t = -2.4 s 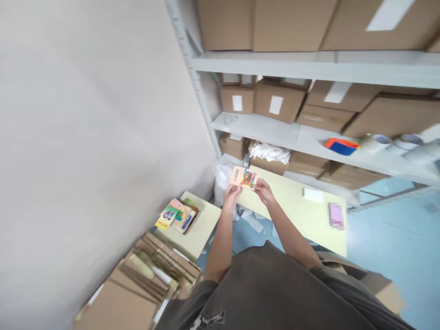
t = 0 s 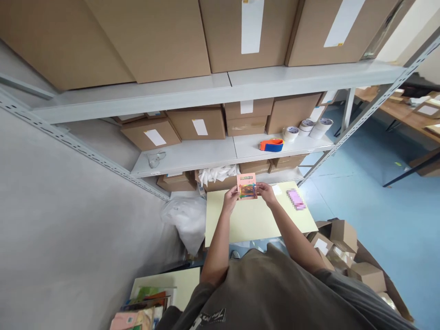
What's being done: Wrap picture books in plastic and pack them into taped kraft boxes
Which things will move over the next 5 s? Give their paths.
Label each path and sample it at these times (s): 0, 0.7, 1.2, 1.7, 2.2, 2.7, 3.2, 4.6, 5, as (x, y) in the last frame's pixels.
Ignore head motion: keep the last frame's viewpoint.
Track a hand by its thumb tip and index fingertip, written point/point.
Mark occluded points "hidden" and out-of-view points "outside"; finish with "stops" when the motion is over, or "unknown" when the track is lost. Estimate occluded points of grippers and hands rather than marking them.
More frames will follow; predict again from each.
small pink picture book: (247, 186) (239, 203) (232, 204) (214, 200) stops
orange and blue tape dispenser: (272, 146) (272, 146) (272, 146) (272, 146) (272, 146) (272, 146) (267, 143) (281, 209) (286, 210)
left hand: (242, 192)/(240, 184) (237, 210)/(232, 206) (233, 213)/(229, 208) (214, 208)/(212, 202) (232, 193)/(232, 187) (268, 171)/(263, 162) (260, 177)/(252, 169) (254, 209)/(251, 202) (253, 218)/(249, 211)
right hand: (254, 188)/(254, 186) (249, 204)/(251, 203) (236, 208)/(238, 207) (219, 205)/(219, 202) (250, 188)/(250, 185) (282, 167)/(279, 160) (273, 149)/(268, 142) (284, 214)/(281, 212) (277, 208)/(275, 202)

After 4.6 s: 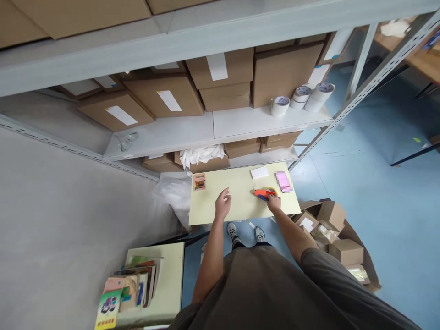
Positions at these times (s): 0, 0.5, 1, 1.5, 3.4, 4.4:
clear plastic wrap sheet: hidden hidden hidden (160, 205) (169, 196) (221, 201)
left hand: (229, 196)/(228, 189) (228, 205)/(225, 198) (174, 227)/(170, 222) (156, 215)/(154, 213) (164, 200)/(168, 196) (206, 209)/(204, 212)
right hand: (266, 199)/(264, 197) (256, 194)/(256, 187) (192, 205)/(190, 198) (172, 206)/(171, 201) (190, 195)/(184, 192) (239, 209)/(235, 201)

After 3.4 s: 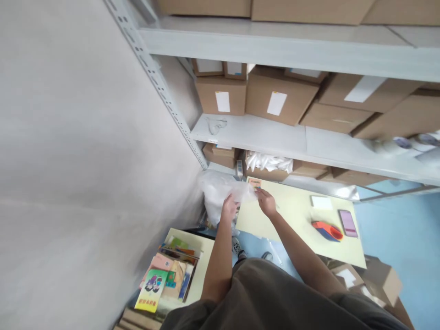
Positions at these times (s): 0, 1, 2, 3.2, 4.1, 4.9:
small pink picture book: (254, 186) (254, 186) (254, 186) (254, 186) (263, 204) (264, 208)
clear plastic wrap sheet: (241, 192) (279, 215) (279, 221) (279, 215) stops
left hand: (238, 194)/(238, 192) (263, 218)/(259, 220) (261, 226)/(260, 214) (254, 193)/(249, 185) (258, 209)/(258, 206) (258, 214)/(255, 213)
right hand: (260, 199)/(253, 193) (294, 232)/(289, 221) (289, 227)/(299, 221) (258, 197)/(257, 190) (267, 207)/(265, 209) (266, 226)/(265, 215)

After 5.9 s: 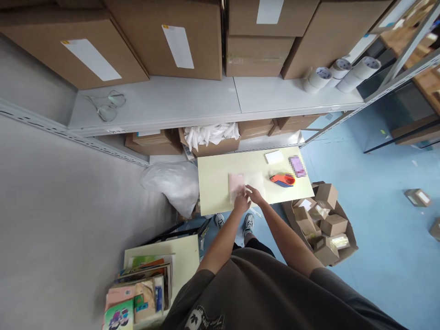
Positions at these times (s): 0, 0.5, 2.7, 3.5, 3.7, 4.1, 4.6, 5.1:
small pink picture book: (236, 184) (229, 182) (203, 169) (210, 171) stops
clear plastic wrap sheet: (246, 186) (238, 186) (204, 172) (211, 174) stops
left hand: (250, 201)/(250, 192) (225, 190)/(225, 191) (204, 178)/(203, 168) (242, 192)/(236, 178) (239, 202)/(232, 189) (224, 230)/(214, 219) outside outside
right hand: (246, 191)/(244, 187) (235, 190)/(233, 185) (219, 178)/(217, 171) (260, 184)/(257, 171) (257, 189)/(252, 177) (243, 209)/(235, 198) (210, 300)/(198, 297) outside

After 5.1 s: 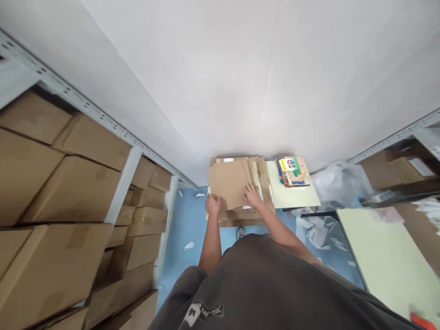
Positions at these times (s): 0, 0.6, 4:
kraft cardboard box: (228, 185) (231, 172) outside
left hand: (221, 196)/(215, 192) (216, 188)/(214, 185) (427, 236)/(419, 225)
right hand: (243, 197)/(241, 188) (251, 186)/(254, 173) outside

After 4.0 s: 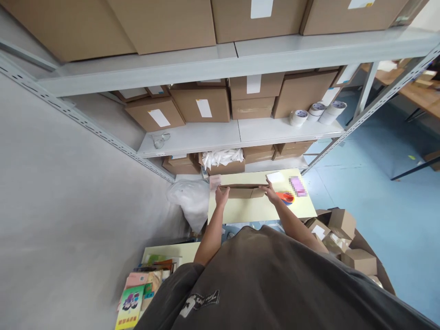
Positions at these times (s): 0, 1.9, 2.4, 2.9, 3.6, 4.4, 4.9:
left hand: (230, 187)/(224, 184) (242, 198)/(236, 188) (241, 198)/(235, 188) (240, 190)/(227, 182) (237, 194)/(237, 191) (233, 190)/(228, 185) (234, 187)/(227, 184)
right hand: (261, 188)/(262, 179) (254, 178)/(254, 179) unknown

